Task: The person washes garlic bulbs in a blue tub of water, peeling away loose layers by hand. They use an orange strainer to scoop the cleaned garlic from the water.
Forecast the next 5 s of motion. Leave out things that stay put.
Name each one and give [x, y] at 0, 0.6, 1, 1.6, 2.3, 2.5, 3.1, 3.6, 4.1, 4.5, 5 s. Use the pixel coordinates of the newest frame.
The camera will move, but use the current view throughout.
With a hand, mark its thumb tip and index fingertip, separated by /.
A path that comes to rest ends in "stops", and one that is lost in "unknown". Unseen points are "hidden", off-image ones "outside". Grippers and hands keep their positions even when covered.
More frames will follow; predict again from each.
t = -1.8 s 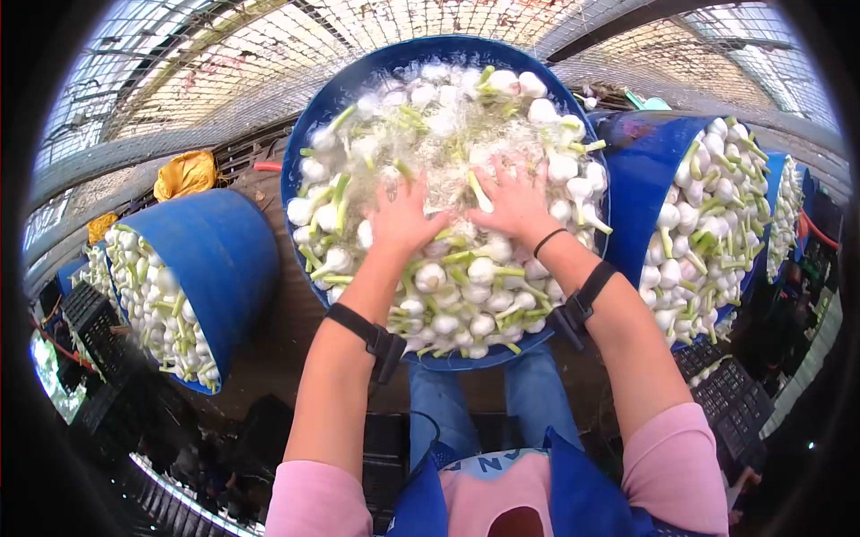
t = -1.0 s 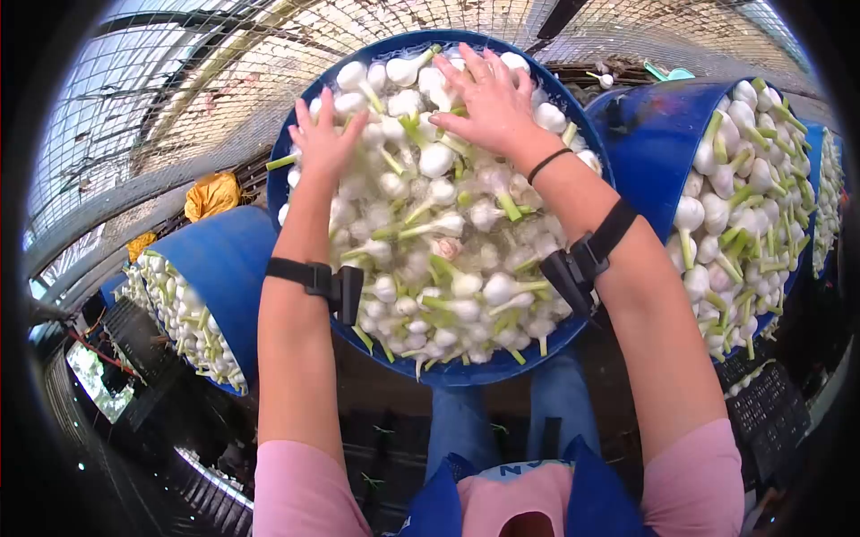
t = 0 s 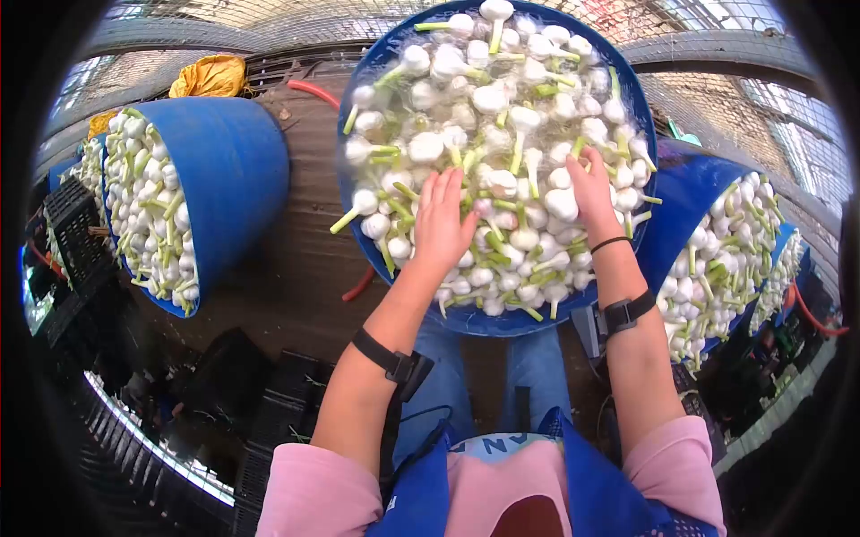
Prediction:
white garlic bulb with green stem: hidden hidden hidden hidden [589, 263] [583, 272] [582, 277] [575, 275] [599, 305] [574, 300] [570, 306]
white garlic bulb with green stem: hidden hidden hidden hidden [593, 237] [595, 244] [609, 257] [603, 260] [616, 264] [596, 262] [583, 272]
left hand: [476, 210]/[466, 173] [505, 202]/[511, 199] [474, 206]/[459, 158] [578, 203]/[586, 189] [589, 283]/[593, 264] [588, 288]/[582, 269] [573, 288]/[565, 276] [560, 283]/[557, 272] [543, 254]/[550, 249] [581, 270]/[583, 258] [573, 272]/[568, 269]
right hand: [569, 157]/[579, 144] [539, 229]/[542, 208] [561, 253]/[608, 233] [562, 227]/[592, 209] [609, 256]/[595, 239] [602, 261]/[596, 246] [595, 273]/[619, 259] [589, 276]/[614, 263] [627, 286]/[616, 260] [597, 281]/[603, 262] [579, 292]/[595, 275]

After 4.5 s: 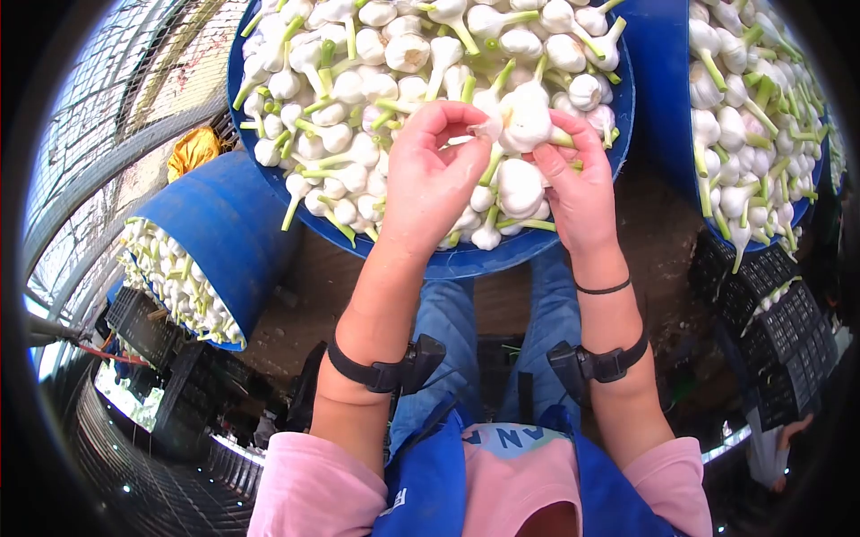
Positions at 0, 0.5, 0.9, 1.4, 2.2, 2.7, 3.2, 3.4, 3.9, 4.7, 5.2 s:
white garlic bulb with green stem: [520, 188] [518, 200] [561, 186] [528, 164] hidden hidden hidden hidden hidden hidden hidden
white garlic bulb with green stem: [525, 118] [512, 141] [534, 124] [518, 122] hidden hidden hidden hidden hidden hidden hidden
small white garlic bulb: hidden hidden hidden hidden hidden hidden [488, 169] [486, 183] [491, 189] [443, 190] hidden
white garlic bulb with thick green stem: hidden hidden hidden hidden hidden hidden hidden hidden hidden [388, 196] [465, 181]
left hand: [486, 137]/[480, 119] [491, 149]/[486, 147] [486, 152]/[481, 140] [474, 174]/[471, 171] [402, 162]/[393, 146] [422, 154]/[421, 155] [494, 190]/[472, 176] [468, 190]/[462, 191] [382, 211]/[373, 197] [358, 166]/[375, 170] [444, 167]/[453, 171]
right hand: [538, 144]/[544, 113] [525, 174]/[534, 137] [578, 148]/[546, 125] [545, 142]/[533, 127] [438, 157]/[463, 93] [444, 175]/[441, 134] [519, 137]/[485, 144] [502, 147]/[477, 166] [489, 167]/[485, 171] [428, 203]/[428, 163] [479, 164]/[463, 156]

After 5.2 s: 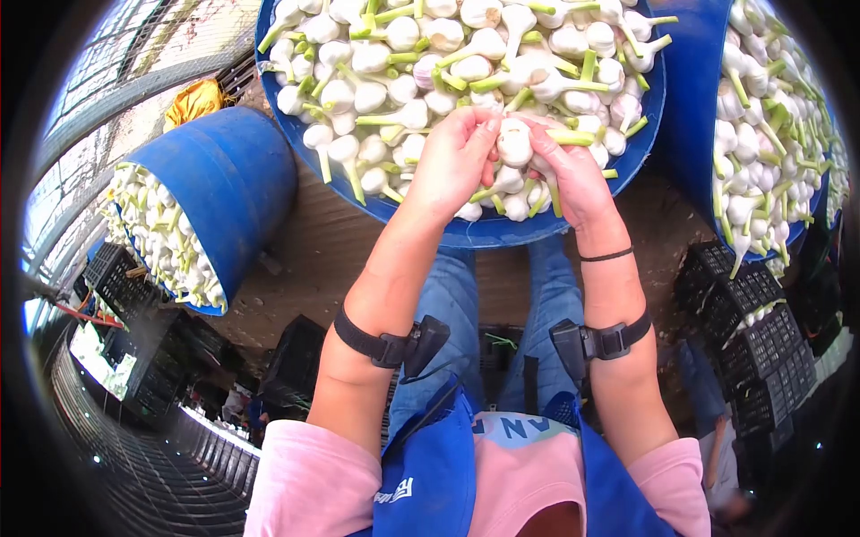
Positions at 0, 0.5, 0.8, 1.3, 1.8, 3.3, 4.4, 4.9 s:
white garlic bulb with thick green stem: [515, 141] [534, 151] [536, 164] [507, 155] hidden hidden hidden hidden
left hand: [498, 122]/[502, 129] [526, 162]/[514, 164] [525, 168]/[518, 171] [497, 158]/[494, 164] [318, 53]/[271, 58] [332, 44]/[287, 50] [556, 132]/[529, 105] [492, 14]/outside
right hand: [533, 126]/[511, 118] [551, 154]/[535, 128] [559, 157]/[533, 134] [534, 143]/[506, 124] [509, 113]/[565, 66] [564, 107]/[573, 100] [692, 224]/[692, 204] [690, 245]/[700, 214]

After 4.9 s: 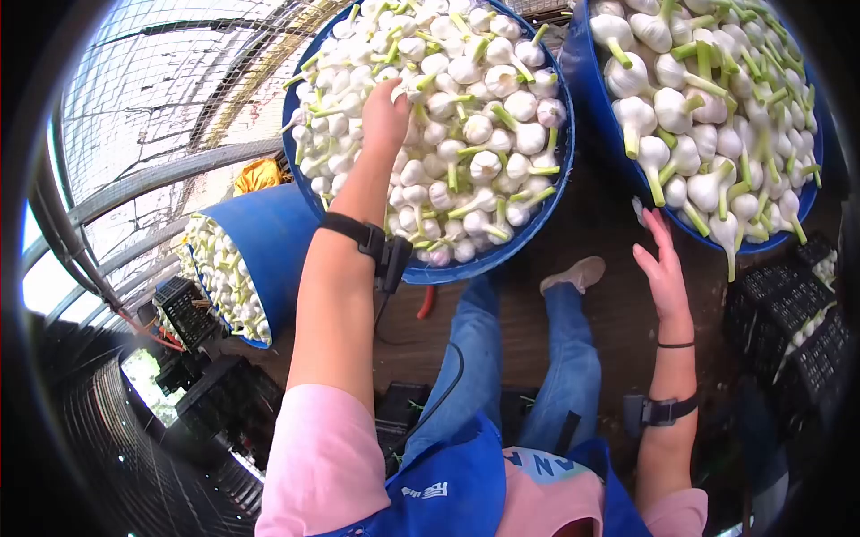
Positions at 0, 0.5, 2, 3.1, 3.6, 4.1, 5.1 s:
left hand: [406, 98]/[397, 81] [440, 132]/[431, 112] [636, 114]/[602, 100] unknown
right hand: [638, 247]/[648, 211] [628, 301]/[636, 283] [745, 440]/[745, 435] unknown

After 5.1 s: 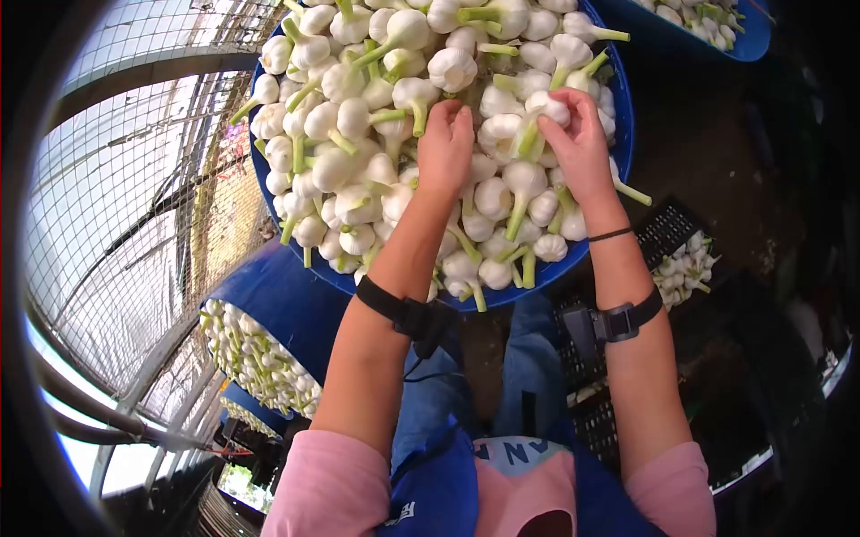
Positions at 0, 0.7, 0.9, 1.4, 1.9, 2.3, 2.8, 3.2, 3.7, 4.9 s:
garlic bulb with loose skin: [547, 111] [606, 164] [635, 184] [616, 212] [518, 196] [524, 202] [582, 212] [534, 224] [548, 213] [524, 285]
left hand: [470, 114]/[457, 101] [481, 72]/[461, 72] [480, 71]/[466, 75] [599, 224]/[588, 233] [486, 196]/[496, 210] [508, 241]/[491, 241] [499, 255]/[494, 269] [533, 238]/[521, 215] [515, 287]/[520, 285] [510, 277]/[513, 271]
right hand: [543, 120]/[548, 93] [614, 183]/[620, 150] [638, 206]/[648, 176] [615, 232]/[626, 199] [574, 219]/[583, 189] [511, 290]/[509, 226] [631, 189]/[593, 178] [565, 203]/[535, 179] [602, 173]/[560, 159] [521, 230]/[509, 241]

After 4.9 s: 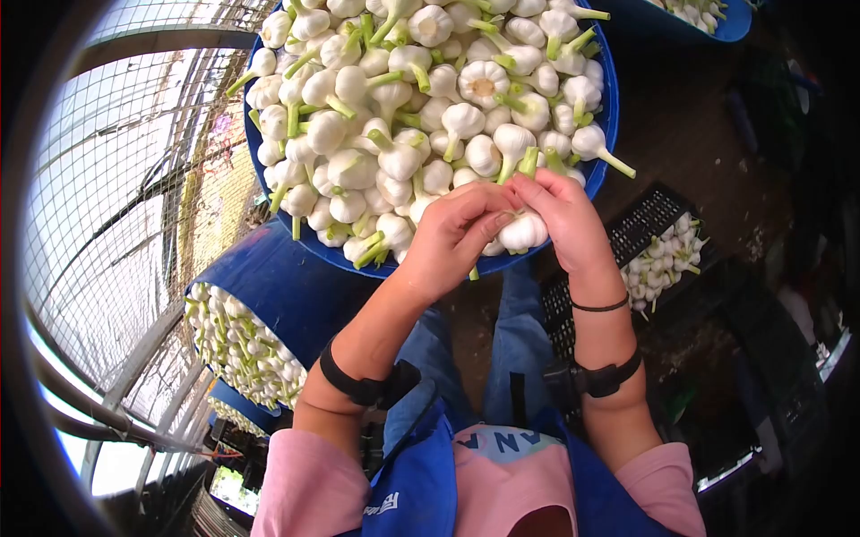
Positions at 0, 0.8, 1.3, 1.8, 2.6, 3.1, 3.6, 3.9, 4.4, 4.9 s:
garlic bulb with loose skin: [521, 228] [549, 130] hidden hidden hidden hidden hidden hidden hidden hidden
left hand: [508, 218]/[511, 213] [213, 226]/[199, 221] [214, 194]/[183, 193] [355, 78]/[314, 67] [535, 125]/[522, 106] [415, 124]/[407, 97] [444, 108]/[434, 105] [440, 131]/[437, 125] [457, 110]/[440, 96] [363, 99]/[335, 90]
right hand: [517, 174]/[504, 188] [552, 117]/[568, 94] [483, 105]/[536, 62] [494, 94]/[545, 67] [569, 160]/[581, 127] [448, 133]/[480, 76] [461, 99]/[486, 77] [498, 112]/[496, 115] [546, 58]/[534, 56] [605, 102]/[607, 79]

